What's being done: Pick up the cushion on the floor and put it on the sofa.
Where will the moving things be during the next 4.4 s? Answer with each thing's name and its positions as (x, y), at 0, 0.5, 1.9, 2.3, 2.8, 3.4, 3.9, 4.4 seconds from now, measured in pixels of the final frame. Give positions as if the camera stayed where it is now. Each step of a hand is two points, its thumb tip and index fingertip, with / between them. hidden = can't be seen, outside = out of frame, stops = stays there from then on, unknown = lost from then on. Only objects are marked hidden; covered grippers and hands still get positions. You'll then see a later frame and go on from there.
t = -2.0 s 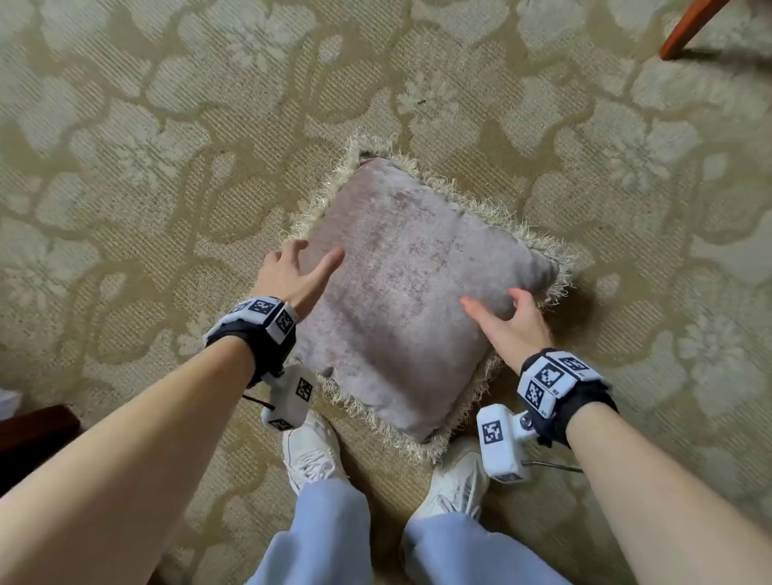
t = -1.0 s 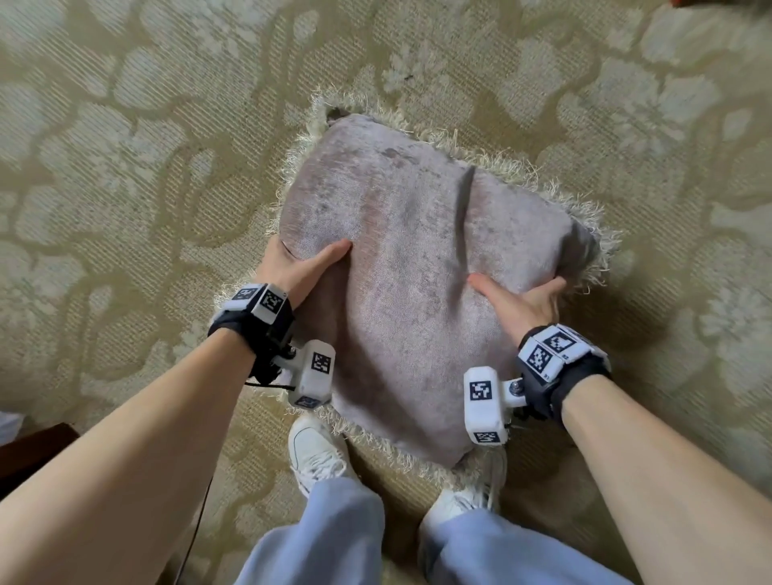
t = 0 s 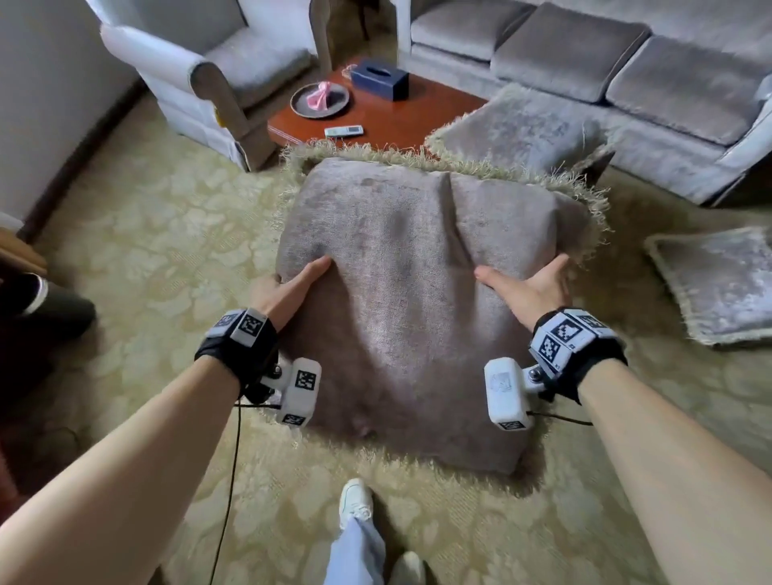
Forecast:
mauve fringed cushion: (416, 308) (547, 137) outside outside outside outside outside outside
left hand: (326, 253)/(308, 278) (443, 28)/(415, 83) outside outside outside outside outside outside
right hand: (479, 267)/(566, 254) (626, 78)/(723, 67) outside outside outside outside outside outside

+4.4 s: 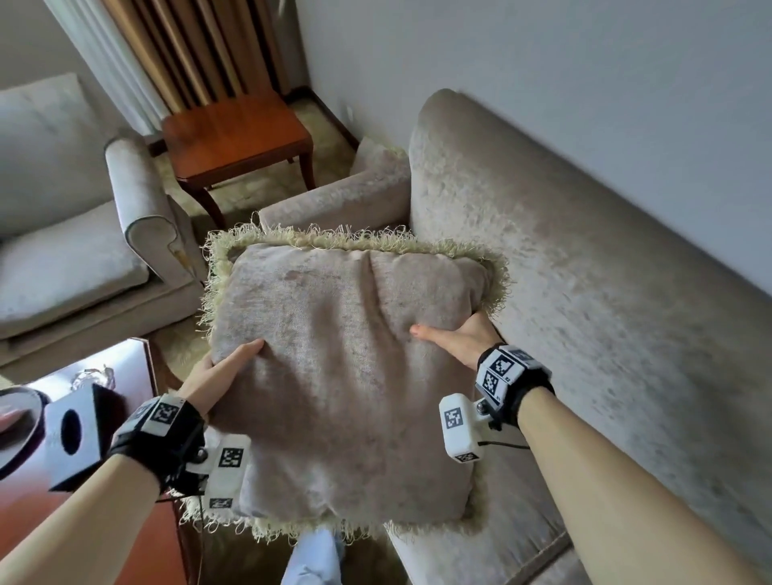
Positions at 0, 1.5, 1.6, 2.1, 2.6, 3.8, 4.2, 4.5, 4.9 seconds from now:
mauve fringed cushion: (347, 380) (395, 214) (399, 215) (417, 209) (423, 217) (433, 196) (424, 179) (434, 200) (428, 205)
left hand: (264, 341)/(255, 354) (363, 189)/(353, 196) (369, 189)/(360, 197) (392, 188)/(389, 191) (394, 206)/(383, 199) (407, 193)/(405, 188) (404, 173)/(400, 152) (409, 178)/(407, 192) (409, 183)/(396, 187)
right hand: (408, 328)/(455, 327) (416, 220)/(462, 247) (421, 220)/(463, 245) (438, 230)/(469, 243) (438, 226)/(469, 246) (441, 219)/(464, 221) (429, 193)/(457, 180) (443, 214)/(464, 233) (441, 216)/(463, 243)

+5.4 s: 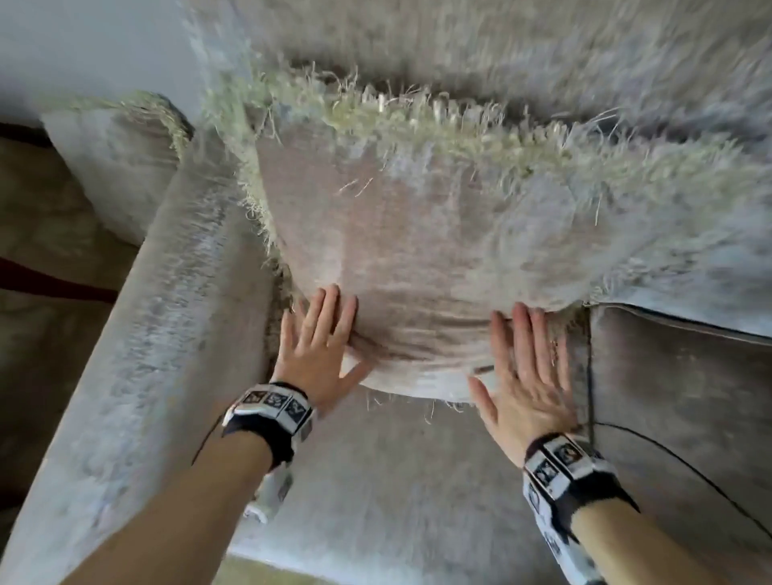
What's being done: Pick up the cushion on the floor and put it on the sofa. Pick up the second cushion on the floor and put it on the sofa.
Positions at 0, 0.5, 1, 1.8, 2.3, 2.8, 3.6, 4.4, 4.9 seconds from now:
mauve fringed cushion: (440, 253) (436, 253) (409, 254) stops
left hand: (371, 357)/(346, 299) (413, 346)/(403, 275) (399, 393)/(397, 365) unknown
right hand: (473, 381)/(495, 326) (457, 346)/(465, 280) (549, 419)/(536, 398) unknown

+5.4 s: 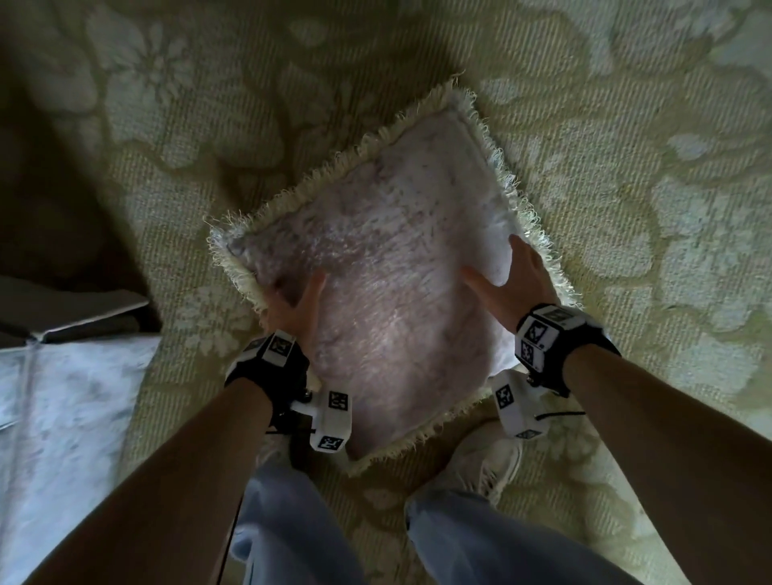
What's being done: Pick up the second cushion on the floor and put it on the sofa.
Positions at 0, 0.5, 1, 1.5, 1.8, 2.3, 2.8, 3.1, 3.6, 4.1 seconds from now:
mottled mauve fringed cushion: (392, 277) (393, 277) (392, 289) (323, 295) outside hidden hidden hidden hidden hidden
left hand: (325, 262)/(279, 279) (329, 259)/(266, 279) (313, 272)/(268, 299) (47, 284)/(10, 320) unknown
right hand: (463, 266)/(515, 233) (446, 250)/(511, 220) (445, 255)/(497, 254) (440, 233)/(534, 229) unknown

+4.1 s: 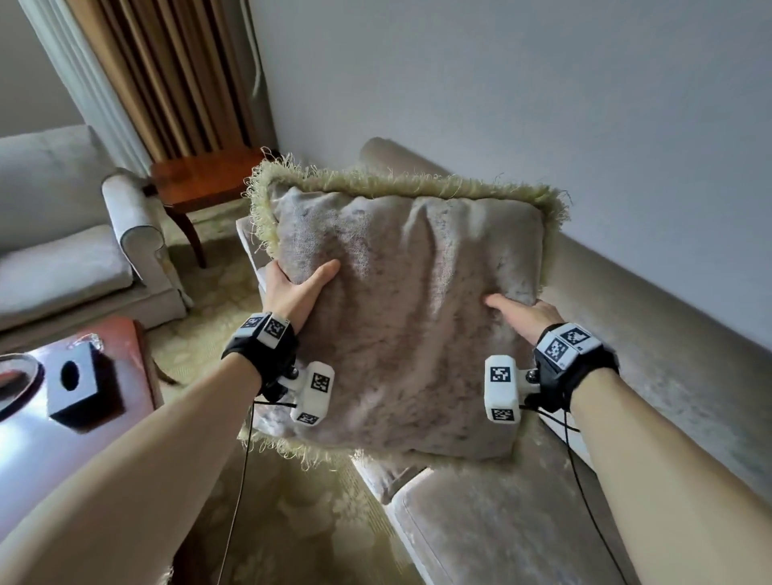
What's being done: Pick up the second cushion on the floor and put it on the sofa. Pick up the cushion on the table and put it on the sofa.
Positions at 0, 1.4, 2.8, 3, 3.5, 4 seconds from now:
mottled mauve fringed cushion: (404, 320) (438, 275) (447, 297) stops
left hand: (337, 258)/(297, 258) (414, 223)/(405, 225) (433, 257)/(428, 235) (445, 241)/(446, 220) (425, 275)/(427, 256) (394, 299)/(394, 297)
right hand: (487, 295)/(518, 309) (457, 250)/(475, 274) (465, 282)/(493, 293) (456, 260)/(482, 255) (452, 278)/(473, 272) (435, 300)/(438, 303)

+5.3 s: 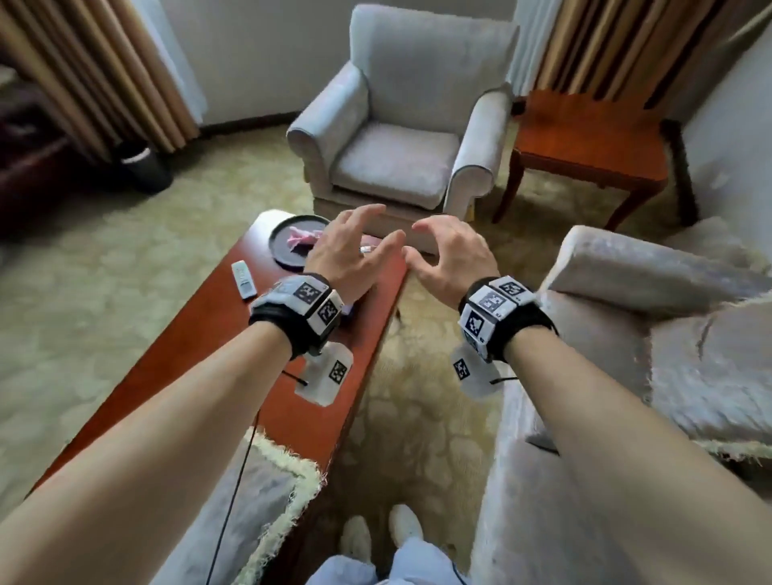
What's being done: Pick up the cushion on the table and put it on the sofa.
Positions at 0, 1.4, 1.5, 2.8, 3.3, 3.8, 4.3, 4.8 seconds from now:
mauve fringed cushion with loose thread: (235, 513) (235, 513) (235, 513) (228, 519) (212, 483) (235, 412) (360, 367) (574, 466)
left hand: (402, 233)/(384, 211) outside (23, 582)/outside (60, 566)/outside (20, 525)/outside (52, 420)/(43, 459) (232, 345)/(224, 352) (571, 484)/(515, 435)
right hand: (405, 250)/(416, 230) (145, 504)/(175, 455) (154, 494)/(184, 446) (149, 485)/(208, 444) (165, 431)/(200, 414) (215, 372)/(275, 353) (393, 393)/(464, 411) outside

